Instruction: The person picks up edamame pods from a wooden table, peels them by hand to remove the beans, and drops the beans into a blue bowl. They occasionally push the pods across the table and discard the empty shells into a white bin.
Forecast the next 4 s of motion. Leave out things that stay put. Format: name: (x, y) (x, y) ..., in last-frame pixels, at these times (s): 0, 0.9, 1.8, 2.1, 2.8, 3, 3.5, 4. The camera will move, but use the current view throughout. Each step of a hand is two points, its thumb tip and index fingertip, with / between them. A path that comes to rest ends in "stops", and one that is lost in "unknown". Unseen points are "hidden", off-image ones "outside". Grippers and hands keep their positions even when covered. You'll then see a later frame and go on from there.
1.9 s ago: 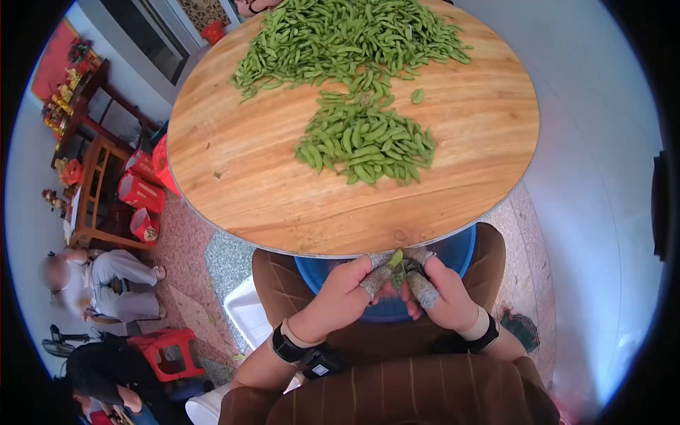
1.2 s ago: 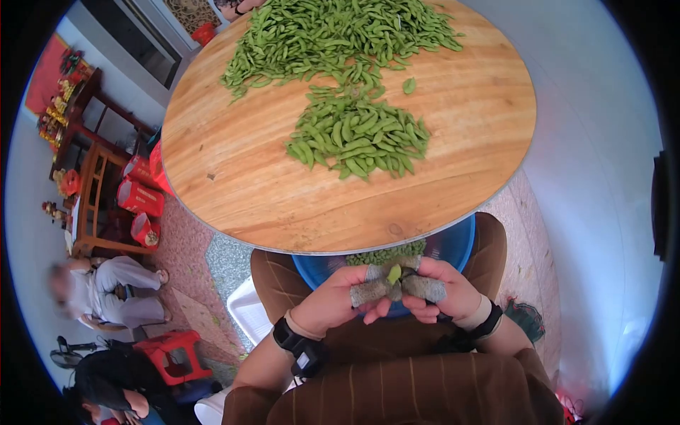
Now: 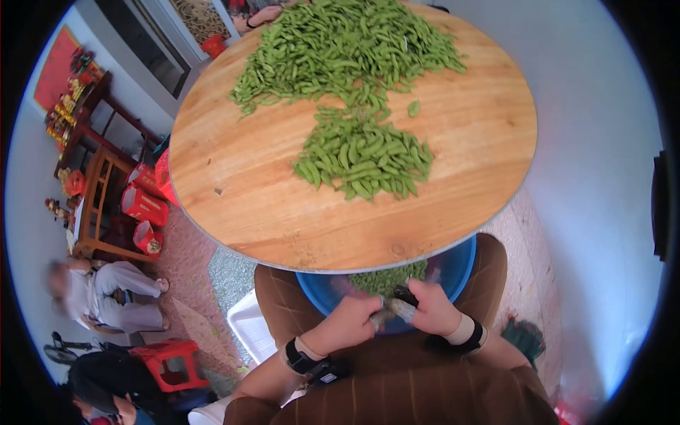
small black tool: (405, 295) (415, 286) (420, 284) (411, 286) (406, 291) (407, 290) (409, 289) (403, 293)
left hand: (377, 308)/(382, 303) (299, 203)/(290, 191) (370, 306)/(386, 267) (381, 296)/(389, 283) (377, 307)/(381, 294) (387, 309)/(386, 302) (380, 289)/(387, 297) (376, 314)/(390, 311)
right hand: (393, 306)/(399, 296) (404, 296)/(412, 292) (400, 298)/(405, 281) (405, 308)/(404, 300) (403, 306)/(384, 288) (399, 303)/(383, 292) (407, 300)/(392, 285) (404, 306)/(406, 292)

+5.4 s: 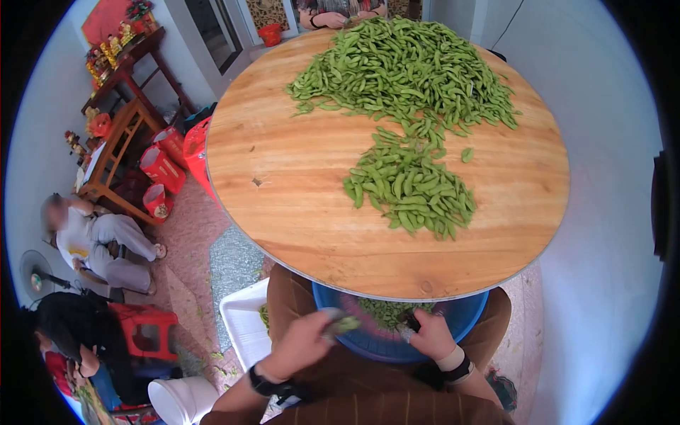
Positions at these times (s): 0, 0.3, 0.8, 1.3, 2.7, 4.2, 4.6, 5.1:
green edamame pod: hidden hidden hidden (422, 307) (413, 318) (396, 336) (382, 323) (393, 329)
small black tool: (411, 321) (415, 320) (424, 321) (444, 319) (428, 326) (411, 327) (417, 319) (425, 319)
left hand: (333, 333)/(343, 316) (289, 298)/(291, 285) (365, 224)/(371, 210) (413, 321)/(421, 312) (396, 325)/(404, 313) (377, 340)/(392, 341) (361, 329)/(366, 329) (379, 337)/(382, 338)
right hand: (407, 331)/(412, 321) (410, 328)/(415, 320) (420, 331)/(427, 324) (439, 330)/(433, 326) (422, 337)/(416, 331) (408, 341)/(415, 328) (417, 331)/(423, 320) (411, 327)/(410, 326)

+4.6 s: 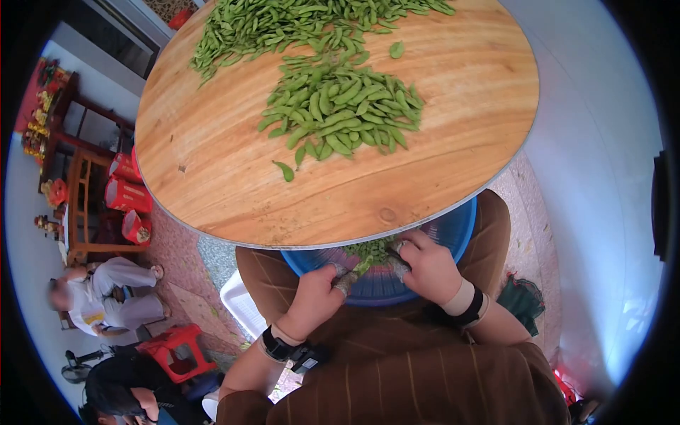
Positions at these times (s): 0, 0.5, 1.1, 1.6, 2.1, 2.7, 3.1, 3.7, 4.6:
curved green edamame pod: (285, 170) (285, 170) (285, 166) (368, 256) (384, 265) (386, 265) (382, 284) hidden hidden
small black tool: (396, 254) (403, 253) (402, 263) (407, 267) (412, 271) (414, 254) (399, 272) (398, 260) (416, 265)
left hand: (340, 281)/(346, 279) (354, 289)/(359, 289) (270, 195)/(275, 177) (356, 271)/(367, 251) (357, 275)/(371, 259) (372, 266)/(382, 270) (378, 283)/(384, 290) (262, 269)/(256, 255) (356, 277)/(373, 265)
right hand: (402, 267)/(403, 253) (389, 267)/(390, 265) (394, 275)/(404, 272) (407, 287)/(395, 266) (405, 286)/(388, 256) (399, 271)/(397, 255) (393, 289)/(403, 277) (401, 270)/(404, 260) (410, 282)/(394, 265)

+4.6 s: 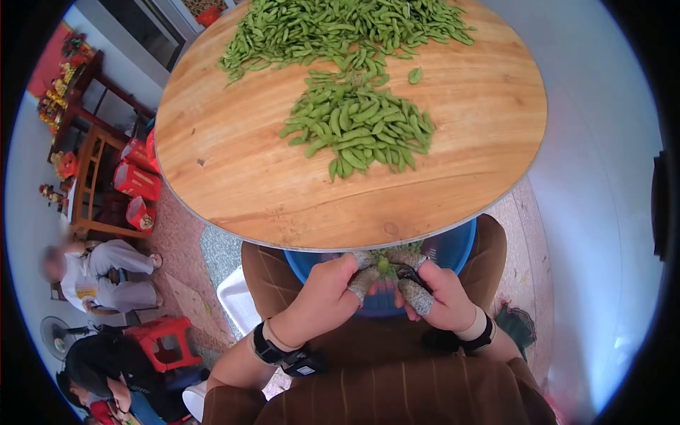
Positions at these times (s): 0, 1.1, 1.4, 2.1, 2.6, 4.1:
green edamame pod: (385, 266) (358, 274) hidden hidden hidden hidden
green edamame pod: hidden hidden hidden (327, 163) (384, 264) (366, 281)
small black tool: (412, 276) (408, 268) (396, 265) (399, 271) (417, 256) (390, 279)
left hand: (356, 282)/(372, 272) (350, 274)/(358, 279) (280, 285)/(269, 279) (318, 182)/(315, 168) (361, 270)/(371, 256) (353, 285)/(361, 278)
right hand: (406, 291)/(392, 274) (395, 279)/(398, 267) (388, 276)/(392, 267) (392, 283)/(400, 277) (395, 280)/(395, 265) (385, 294)/(369, 276)

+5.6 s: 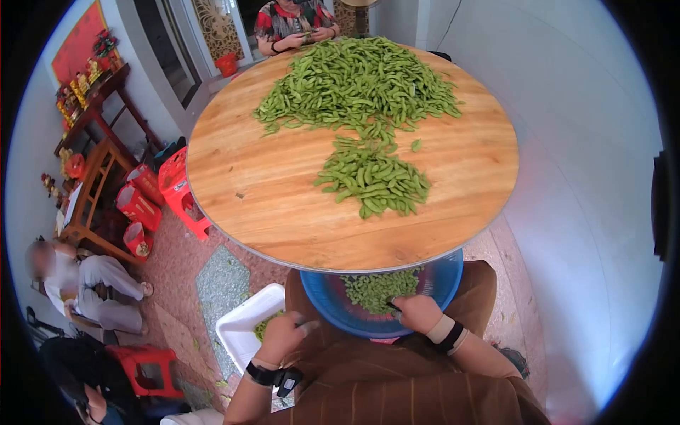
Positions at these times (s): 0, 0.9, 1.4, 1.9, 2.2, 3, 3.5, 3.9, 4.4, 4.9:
green edamame pod: hidden (353, 241) (389, 326) (396, 306) (391, 298) (388, 306) (392, 300) (379, 311) (389, 330) (320, 327)
small black tool: (394, 306) (383, 317) (409, 299) (419, 295) (408, 301) (403, 303) (413, 294) (395, 300) (396, 306) (414, 305)
left hand: (310, 327)/(302, 323) (348, 251)/(346, 238) (383, 324)/(395, 314) (387, 309)/(396, 310) (386, 307)/(388, 298) (385, 314)/(380, 307) (385, 309)/(390, 311) (374, 319)/(378, 322) (384, 327)/(387, 331) (314, 337)/(307, 334)
right hand: (398, 313)/(396, 306) (381, 326)/(382, 319) (398, 304)/(392, 311) (407, 303)/(401, 299) (408, 314)/(395, 302) (400, 312)/(387, 304) (402, 301)/(394, 292) (395, 309)/(400, 302) (383, 318)/(389, 317) (406, 313)/(408, 302)

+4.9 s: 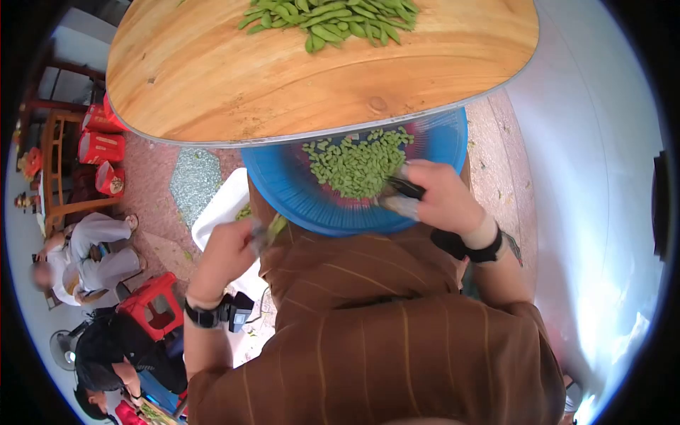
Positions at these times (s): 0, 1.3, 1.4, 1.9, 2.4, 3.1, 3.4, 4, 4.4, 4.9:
small pile of edamame pods: (333, 15) (333, 15) (333, 15) (333, 15) (333, 15) (333, 15) (333, 15) (320, 1) (314, 11) (315, 10)
blue plastic bowl: (355, 161) (355, 161) (355, 161) (355, 161) (355, 161) (355, 161) (355, 161) (369, 159) stops
small black tool: (405, 188) (490, 252) hidden hidden hidden hidden hidden (456, 160) (460, 170) (462, 170)
right hand: (393, 200)/(396, 183) (480, 259)/(475, 258) (471, 276)/(463, 274) (462, 277)/(457, 276) (464, 264)/(463, 264) (459, 284)/(462, 288) (483, 271)/(487, 273) (440, 176)/(455, 152) (448, 178)/(461, 155) (452, 178)/(462, 156)

